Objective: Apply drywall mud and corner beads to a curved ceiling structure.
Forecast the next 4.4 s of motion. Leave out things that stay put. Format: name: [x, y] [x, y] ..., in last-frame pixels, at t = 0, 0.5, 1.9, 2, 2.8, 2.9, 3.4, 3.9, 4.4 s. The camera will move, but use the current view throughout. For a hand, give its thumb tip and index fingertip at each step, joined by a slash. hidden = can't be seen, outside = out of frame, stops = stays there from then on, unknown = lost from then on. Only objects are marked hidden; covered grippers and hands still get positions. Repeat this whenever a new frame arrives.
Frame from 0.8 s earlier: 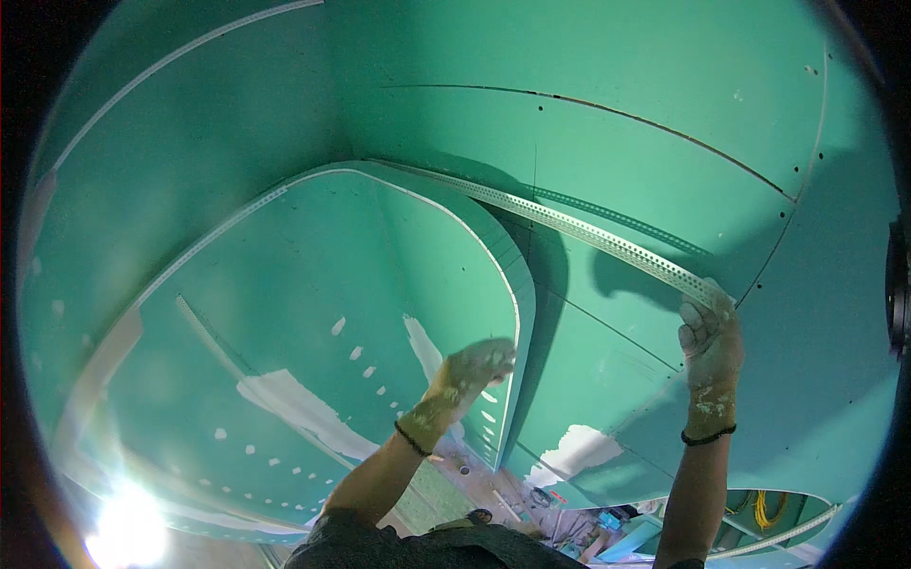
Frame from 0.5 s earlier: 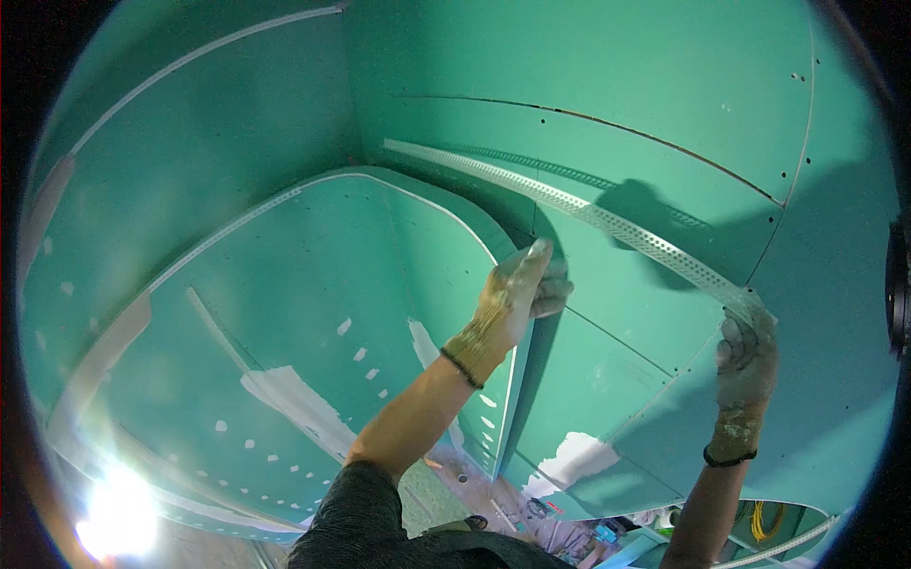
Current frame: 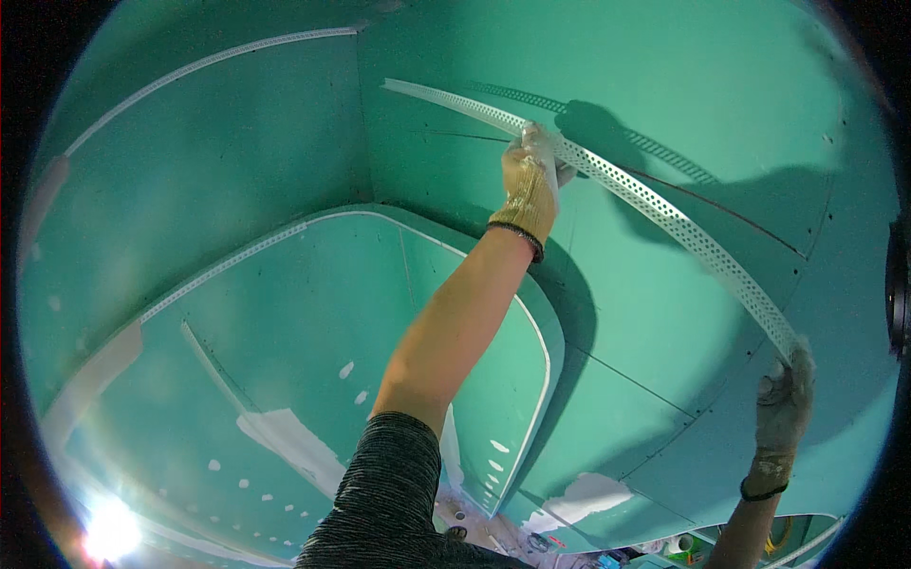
white perforated corner bead strip: [601, 169] [594, 95] [527, 52] [529, 51] [562, 27] [540, 32] [532, 28] [529, 58] [510, 169]
left hand: [527, 119]/[543, 132] [513, 63]/[535, 71] [448, 44]/[477, 50] [449, 44]/[479, 50] [583, 66]/[567, 35] [569, 62]/[547, 34] [554, 63]/[538, 45] [522, 81]/[525, 74] [459, 139]/[488, 150]
right hand: [804, 361]/[796, 336] [797, 288]/[799, 276] [750, 157]/[756, 143] [749, 151]/[755, 139] [701, 48]/[716, 42] [675, 42]/[693, 35] [674, 34]/[693, 28] [705, 112]/[712, 95] [701, 308]/[710, 303]

